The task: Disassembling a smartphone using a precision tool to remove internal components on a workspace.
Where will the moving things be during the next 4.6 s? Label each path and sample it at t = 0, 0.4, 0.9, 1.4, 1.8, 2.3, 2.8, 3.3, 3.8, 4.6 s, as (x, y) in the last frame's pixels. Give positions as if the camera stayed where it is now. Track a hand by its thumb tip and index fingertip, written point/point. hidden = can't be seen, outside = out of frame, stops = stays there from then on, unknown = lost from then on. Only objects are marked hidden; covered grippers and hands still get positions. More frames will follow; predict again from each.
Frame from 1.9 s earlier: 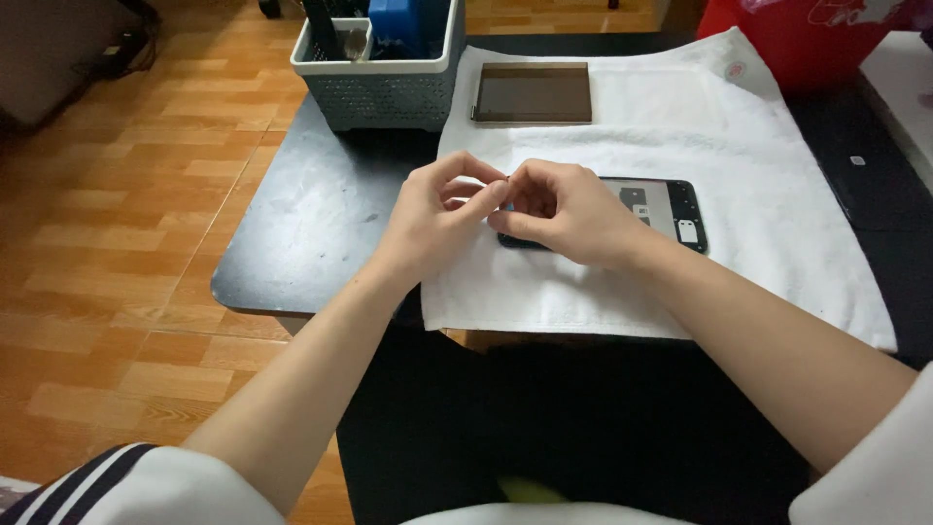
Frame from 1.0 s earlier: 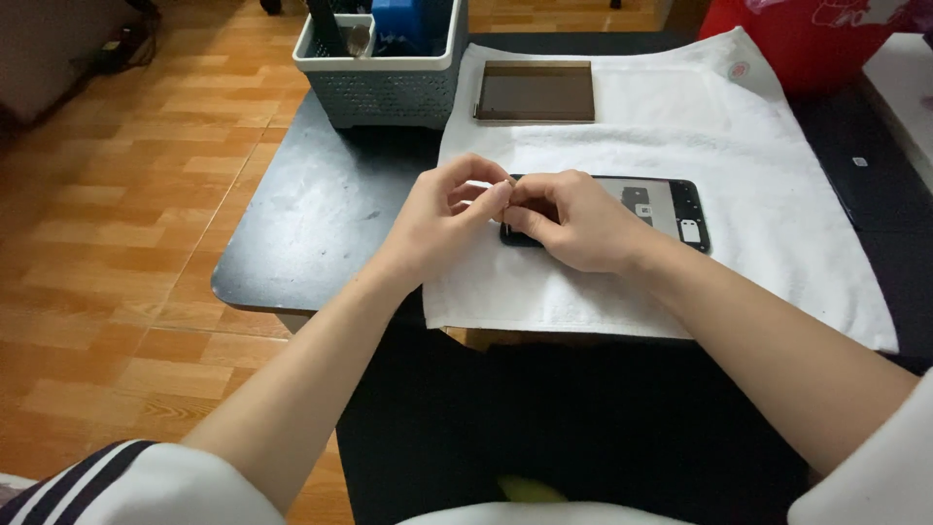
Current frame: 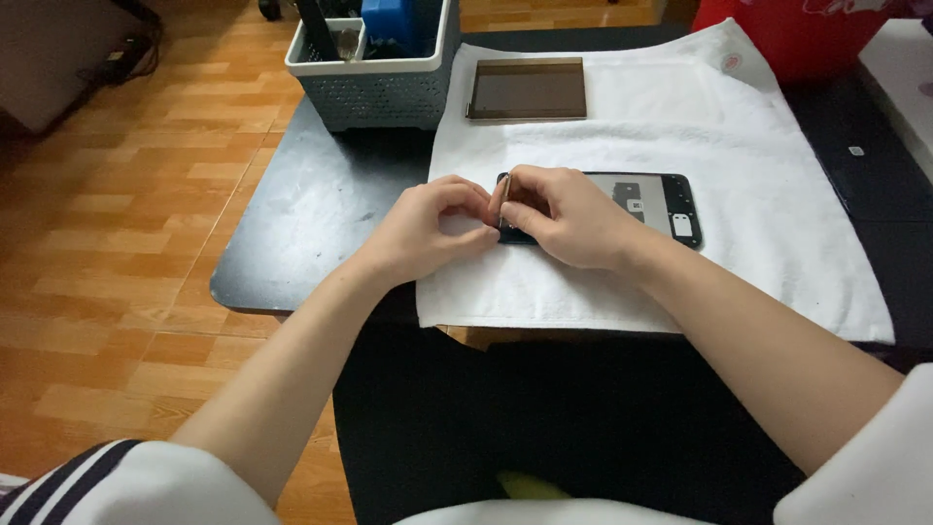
small silver precision screwdriver: (504, 200) (522, 174) (521, 172) (517, 175) (510, 198) (508, 200) (508, 198) (503, 204) (508, 200) (531, 169)
left hand: (497, 235)/(495, 220) (497, 236)/(497, 234) (488, 232)/(494, 222) (488, 233)/(498, 226) (488, 221)/(495, 219) (484, 216)/(493, 214) (483, 217)/(494, 212) (486, 225)/(495, 219) (494, 237)/(498, 225) (492, 237)/(494, 224)
right hand: (501, 205)/(493, 216) (517, 185)/(504, 186) (518, 183)/(505, 183) (509, 187)/(502, 190) (503, 211)/(514, 213) (499, 212)/(509, 216) (501, 210)/(512, 213) (501, 209)/(503, 222) (503, 203)/(497, 214) (527, 181)/(510, 185)

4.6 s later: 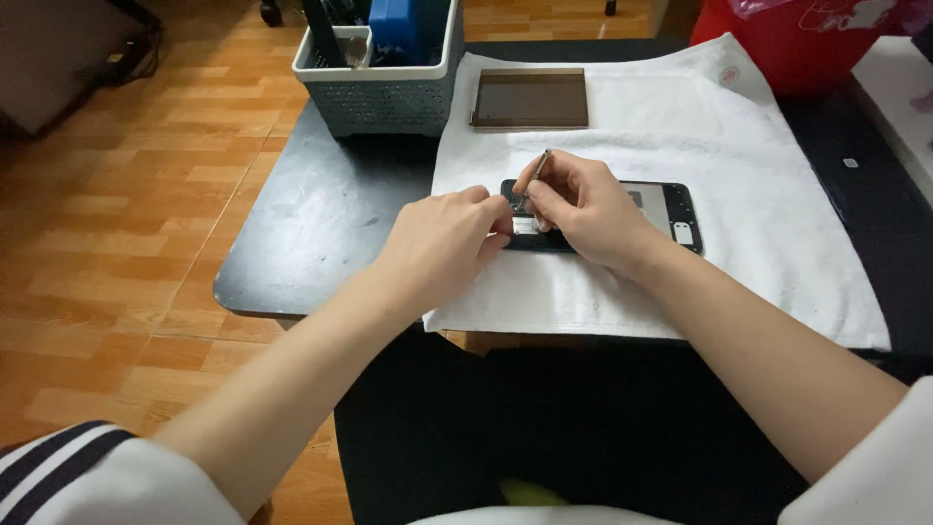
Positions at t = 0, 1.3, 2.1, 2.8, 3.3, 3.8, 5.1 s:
small silver precision screwdriver: (535, 176) (537, 174) (535, 176) (535, 176) (518, 191) (508, 204) (509, 203)
left hand: (496, 242)/(498, 230) (497, 240)/(499, 235) (495, 230)/(494, 229) (491, 245)/(495, 244) (465, 224)/(473, 213) (485, 219)/(497, 204) (474, 223)/(496, 204)
right hand: (531, 189)/(514, 191) (531, 188)/(514, 189) (529, 189)/(513, 188) (531, 188)/(516, 189) (508, 206)/(512, 211) (499, 216)/(507, 223) (498, 215)/(508, 220)

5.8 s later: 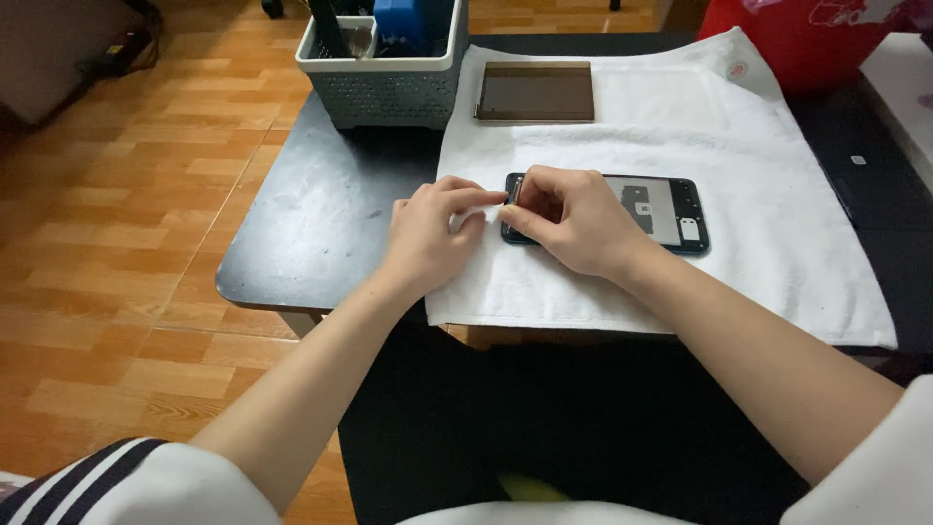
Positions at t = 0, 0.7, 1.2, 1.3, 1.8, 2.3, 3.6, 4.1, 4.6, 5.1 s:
small silver precision screwdriver: (515, 198) (518, 197) (515, 200) (515, 200) (512, 203) (515, 193) (564, 149) (567, 148) (579, 140) (589, 132)
left hand: (479, 218)/(501, 200) (479, 218)/(501, 199) (479, 219)/(501, 199) (475, 218)/(501, 199) (483, 192)/(503, 155) (508, 188)/(518, 177) (500, 231)/(502, 226) (497, 232)/(502, 217) (484, 151)/(489, 148) (501, 108)/(496, 109)
right hand: (507, 210)/(517, 216) (511, 208)/(512, 217) (508, 211)/(516, 222) (508, 213)/(516, 224) (513, 214)/(508, 224) (507, 221)/(501, 220) (557, 154)/(544, 150) (561, 151)/(546, 148) (567, 136)/(560, 142) (576, 126)/(574, 141)

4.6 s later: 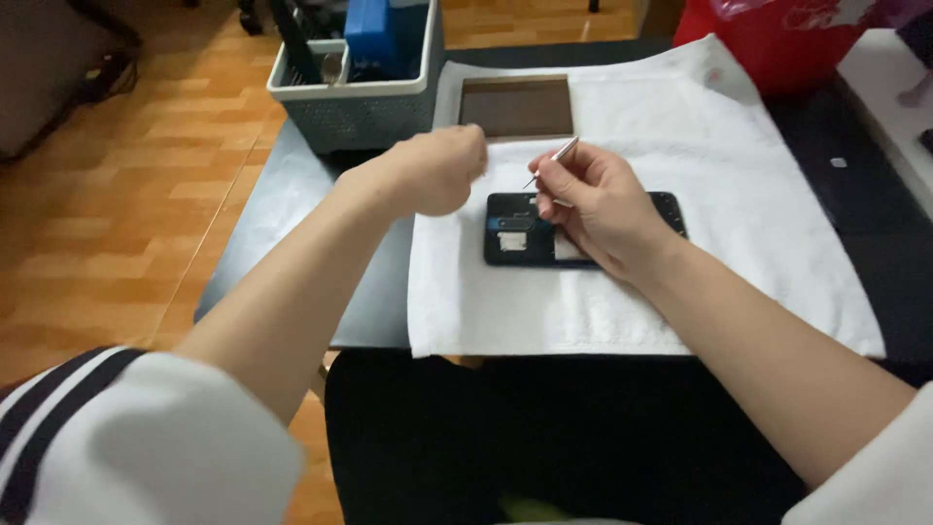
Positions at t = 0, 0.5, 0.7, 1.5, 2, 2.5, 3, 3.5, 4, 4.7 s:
small silver precision screwdriver: (553, 162) (562, 154) (577, 148) (532, 164) (530, 168) (530, 172) (528, 170) (536, 164) (526, 171) (530, 161)
left hand: (459, 176)/(464, 171) (476, 127)/(472, 128) (478, 132)/(476, 130) (482, 190)/(497, 181) (508, 194)/(508, 182) (508, 194)/(509, 186) (512, 147)/(528, 122) (535, 151)/(546, 131) (520, 150)/(524, 143) (536, 160)/(524, 156)
right hand: (539, 159)/(533, 165) (548, 149)/(547, 163) (563, 146)/(556, 149) (520, 165)/(535, 181) (521, 164)/(533, 183) (520, 173)/(532, 187) (512, 181)/(534, 192) (518, 179)/(530, 191) (509, 189)/(536, 184) (520, 192)/(542, 191)

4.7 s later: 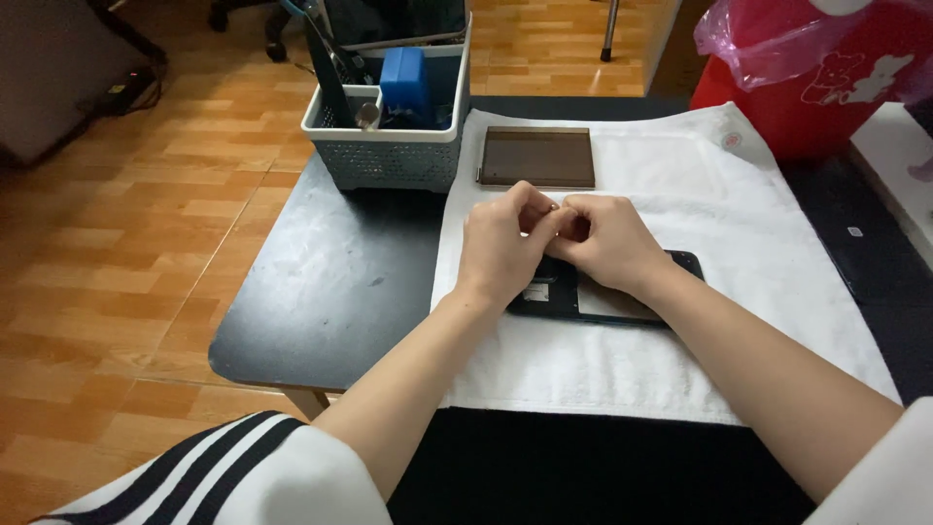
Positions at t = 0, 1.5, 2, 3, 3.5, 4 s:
left hand: (563, 216)/(551, 211) (576, 209)/(549, 218) (574, 215)/(551, 222) (563, 215)/(561, 205) (556, 206)/(542, 205) (560, 208)/(570, 190)
right hand: (542, 242)/(564, 242) (548, 235)/(560, 221) (553, 230)/(554, 225) (543, 231)/(549, 239) (542, 231)/(551, 225) (547, 229)/(551, 237)

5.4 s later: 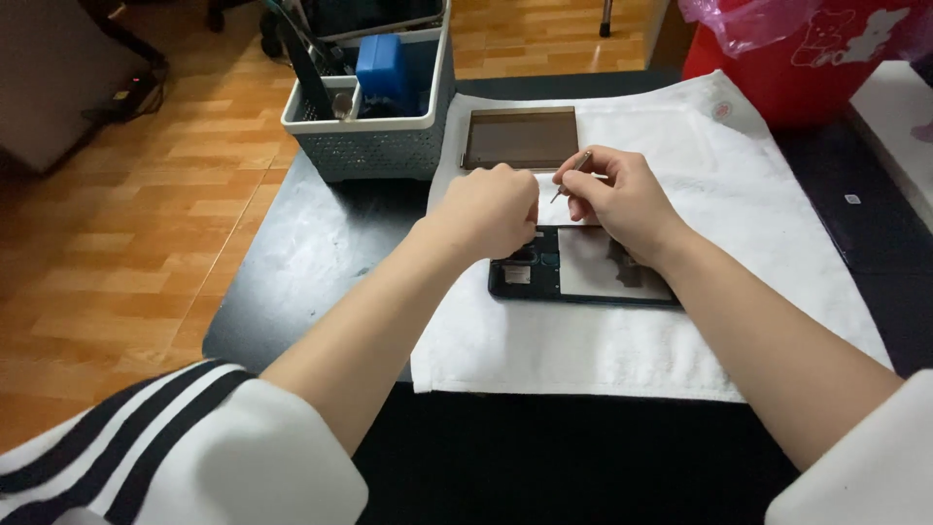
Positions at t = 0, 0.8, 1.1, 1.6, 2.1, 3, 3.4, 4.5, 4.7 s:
small silver precision screwdriver: (571, 176) (549, 194) (541, 199) (540, 200) (529, 212) (532, 217) (533, 214) (589, 215) (589, 217)
left hand: (525, 226)/(521, 227) (514, 217)/(512, 213) (507, 219)/(514, 211) (508, 220)/(515, 212) (505, 221)/(512, 213) (506, 223)/(511, 215) (506, 224)/(512, 216) (519, 229)/(524, 216) (520, 227)/(524, 216)
right hand: (568, 180)/(560, 183) (547, 192)/(540, 193) (530, 194)/(535, 207) (530, 193)/(539, 206) (532, 211)/(529, 219) (536, 224)/(529, 222) (543, 213)/(527, 206) (580, 208)/(577, 196) (577, 207)/(574, 198)

